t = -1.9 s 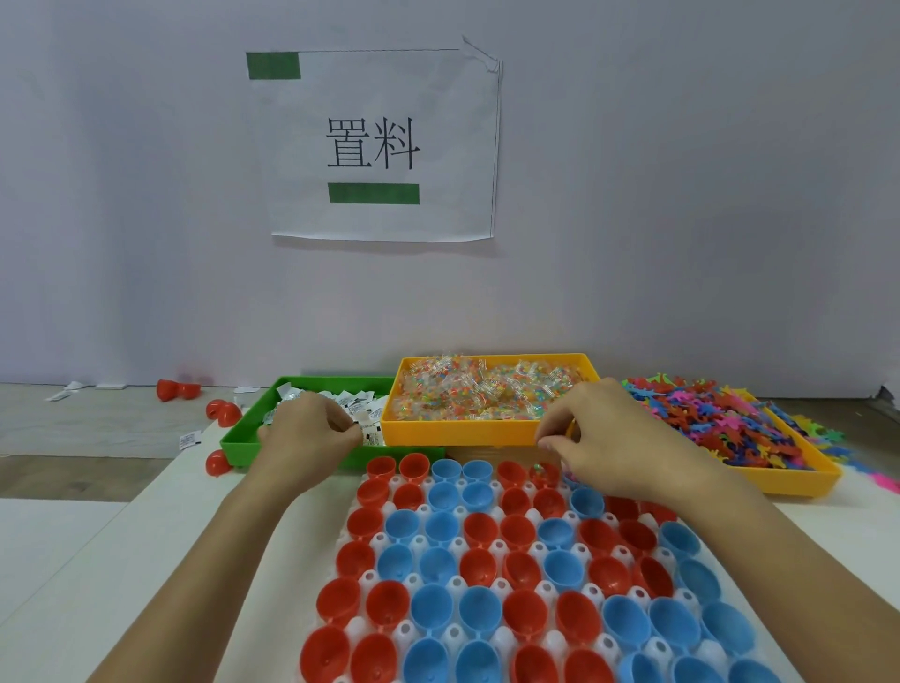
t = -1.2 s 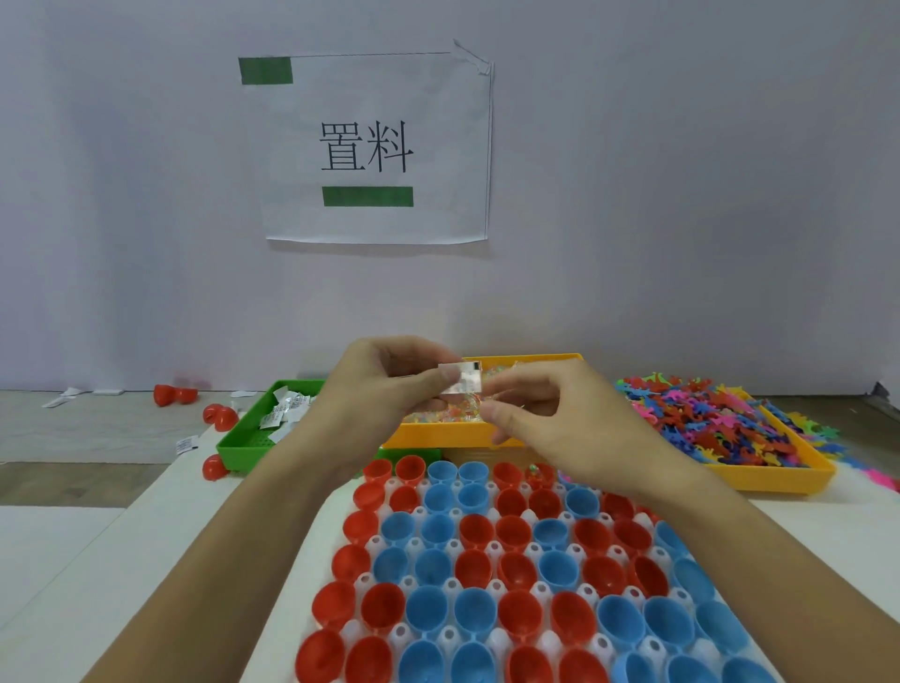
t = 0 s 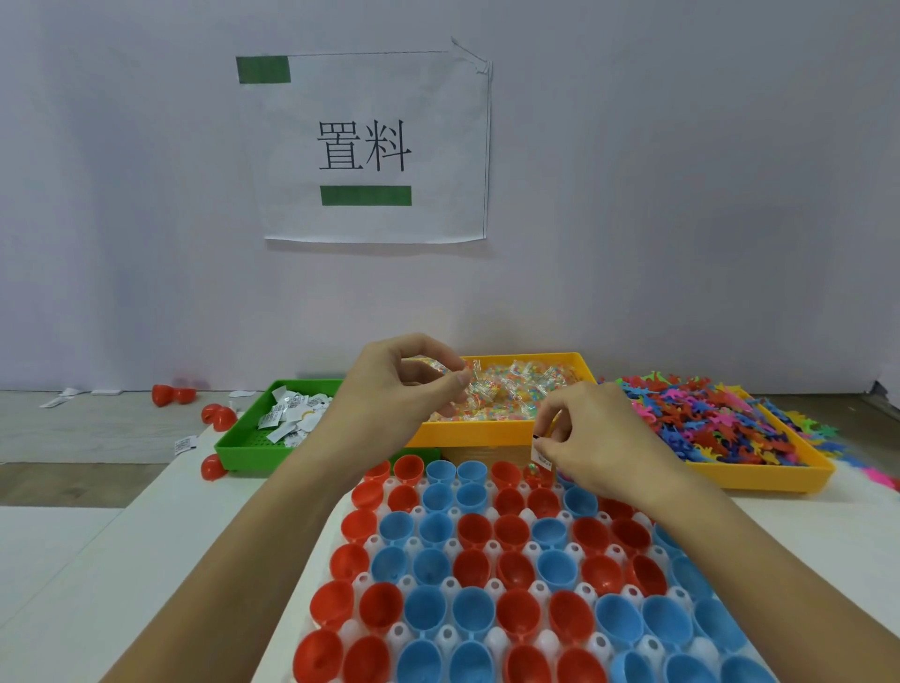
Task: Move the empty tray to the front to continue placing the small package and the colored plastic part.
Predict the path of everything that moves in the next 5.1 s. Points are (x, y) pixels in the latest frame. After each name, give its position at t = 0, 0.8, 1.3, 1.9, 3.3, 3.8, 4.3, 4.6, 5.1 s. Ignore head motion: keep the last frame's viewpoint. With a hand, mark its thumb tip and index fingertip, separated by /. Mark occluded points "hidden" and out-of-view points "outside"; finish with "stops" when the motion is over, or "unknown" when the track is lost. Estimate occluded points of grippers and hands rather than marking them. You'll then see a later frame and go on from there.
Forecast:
small blue plastic toy: hidden hidden hidden hidden hidden (590, 365) (504, 410) (505, 415) (518, 438)
left hand: (469, 370)/(465, 370) (459, 368)/(462, 367) (452, 359)/(456, 362) (445, 378)/(452, 380) (429, 420)/(442, 414) (469, 398)/(474, 391) (505, 403)/(506, 398) (508, 426)/(503, 407) (496, 423)/(500, 421)
right hand: (534, 440)/(533, 439) (538, 446)/(524, 453) (538, 440)/(518, 449) (559, 404)/(544, 411) (698, 385)/(674, 384) (597, 362)/(588, 341) (510, 394)/(501, 377) (506, 404)/(496, 388) (518, 416)/(519, 426)

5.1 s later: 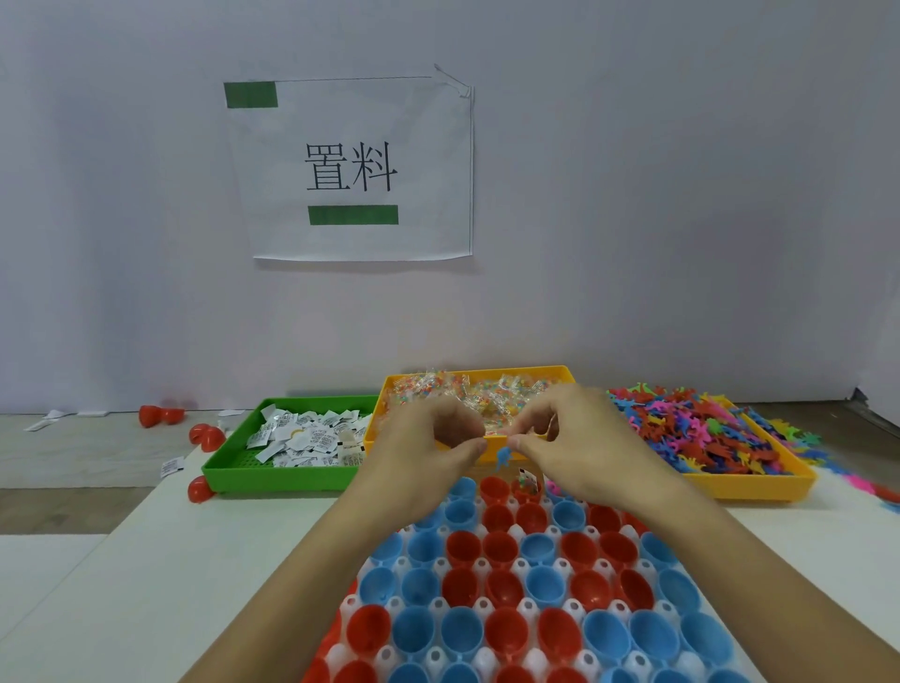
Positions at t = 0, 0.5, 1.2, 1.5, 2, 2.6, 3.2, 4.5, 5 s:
small blue plastic toy: (503, 455) (503, 482) stops
small clear candy packet: hidden hidden hidden hidden (493, 409) (488, 416) (493, 412) (488, 421) (497, 446)
left hand: (483, 439)/(486, 438) (464, 440)/(478, 437) (492, 402)/(499, 403) (516, 422)/(500, 418) (495, 406)/(484, 411) (476, 428)/(484, 410) (489, 416)/(490, 411) (493, 432)/(495, 426) (468, 436)/(467, 433)
right hand: (505, 431)/(506, 441) (495, 454)/(495, 457) (532, 418)/(514, 412) (530, 416)/(510, 411) (492, 408)/(487, 399) (496, 414)/(492, 408) (495, 401)/(492, 410) (494, 413)/(487, 407) (500, 432)/(493, 429)

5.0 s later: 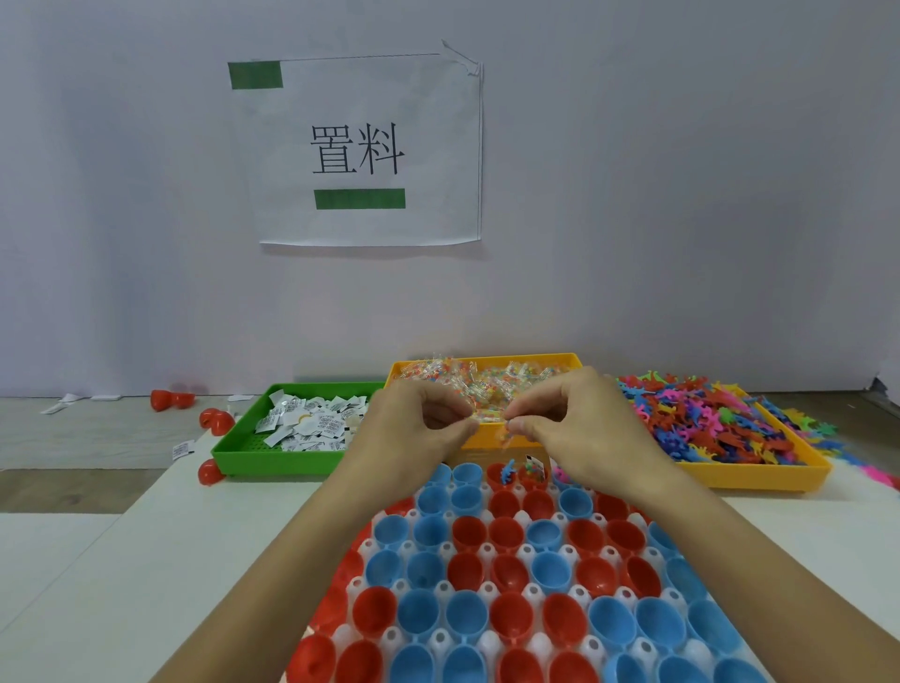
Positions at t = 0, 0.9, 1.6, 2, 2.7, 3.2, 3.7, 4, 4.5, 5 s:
small clear candy packet: (503, 432) (500, 472) stops
left hand: (475, 423)/(473, 419) (337, 434)/(368, 441) (341, 436)/(374, 445) (339, 438)/(365, 447) (353, 434)/(348, 464) (350, 422)/(333, 461) (323, 423)/(341, 421) (361, 448)/(355, 464) (344, 450)/(351, 445) (345, 402)/(354, 400)
right hand: (507, 418)/(500, 416) (504, 454)/(487, 456) (504, 446)/(489, 451) (507, 435)/(491, 438) (506, 428)/(491, 431) stops

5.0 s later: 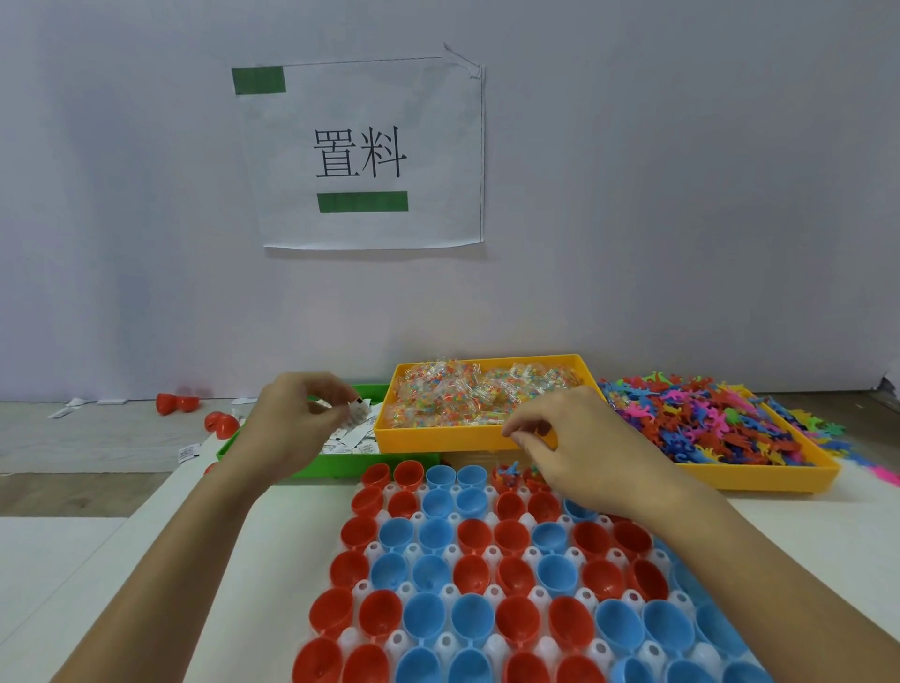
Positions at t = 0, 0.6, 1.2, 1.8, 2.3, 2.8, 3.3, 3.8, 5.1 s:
white folded paper slip: (354, 413) (489, 421) (517, 454) (512, 472) stops
left hand: (350, 405)/(359, 403) (483, 414)/(490, 391) (485, 464)/(512, 455) (481, 459)/(509, 466) (480, 469)/(513, 473) (473, 465)/(508, 471) (464, 467)/(510, 478) (460, 448)/(499, 467) (460, 428)/(493, 446)
right hand: (511, 426)/(495, 429) (497, 403)/(490, 403) (514, 431)/(509, 434) (500, 448)/(494, 451) (506, 447)/(492, 467) (506, 449)/(489, 456) (508, 445)/(486, 455) (598, 376)/(584, 381) (638, 387)/(625, 383)

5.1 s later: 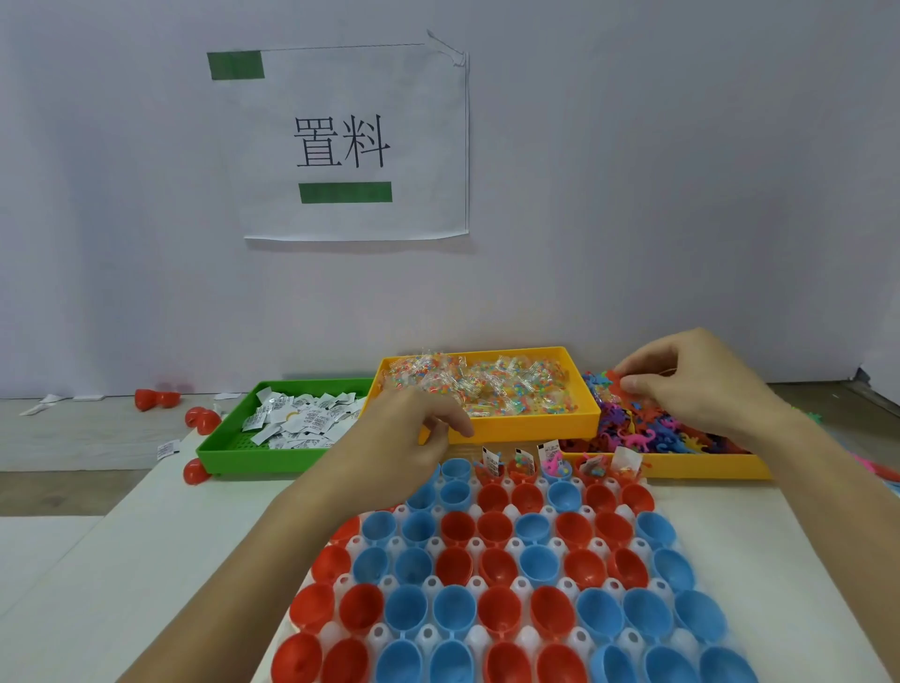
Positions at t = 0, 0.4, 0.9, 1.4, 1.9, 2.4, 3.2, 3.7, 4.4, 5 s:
small red plastic toy: (617, 383) (513, 383) (488, 392) (485, 390) (475, 416) (449, 446) (451, 465) stops
small clear candy packet: hidden hidden hidden hidden hidden hidden hidden hidden (435, 400) (474, 391)
left hand: (444, 420)/(476, 437) (502, 405)/(505, 389) (483, 391)/(487, 384) (479, 396)/(472, 403) (475, 399)/(472, 402) (448, 428)/(459, 433) (444, 421)/(450, 428) (444, 414)/(447, 409) (438, 405)/(436, 383) (472, 390)/(466, 366)
right hand: (621, 378)/(608, 374) (521, 385)/(512, 373) (497, 392)/(491, 373) (492, 396)/(489, 370) (482, 407)/(480, 392) (509, 378)/(502, 379) (541, 384)/(518, 383) (523, 385)/(560, 446) (524, 378)/(561, 434) (482, 394)/(475, 388)

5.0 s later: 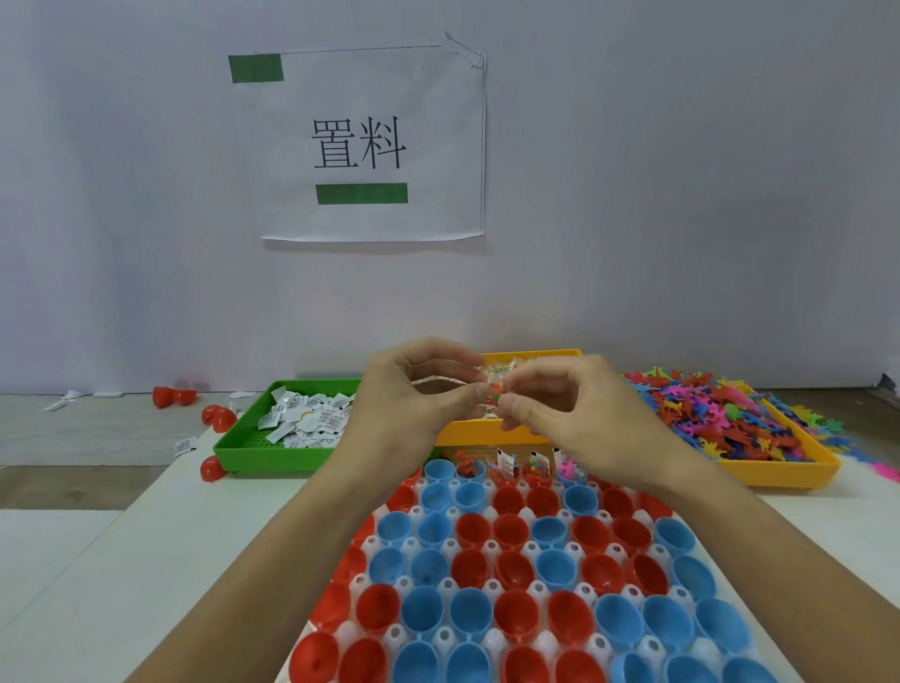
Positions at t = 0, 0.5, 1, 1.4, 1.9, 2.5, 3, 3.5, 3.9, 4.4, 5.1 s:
small clear candy packet: (492, 393) (493, 392) (490, 386) (501, 381) (488, 398) (474, 461) stops
left hand: (489, 392)/(484, 367) (493, 391)/(486, 384) (487, 386)/(483, 386) (505, 384)/(505, 376) (502, 396)/(499, 379) (480, 454)/(474, 451) (481, 463)/(471, 462) (457, 445)/(473, 452) (332, 407)/(360, 407) (356, 433)/(361, 464) (365, 424)/(349, 458)
right hand: (499, 396)/(491, 390) (504, 395)/(495, 388) (503, 393)/(491, 393) (513, 378)/(495, 370) (498, 395)/(475, 387) (527, 372)/(512, 361) (531, 369)/(512, 360) (545, 362)/(525, 354) (552, 356)/(532, 349) (547, 362)/(530, 352) (546, 366)/(528, 358)

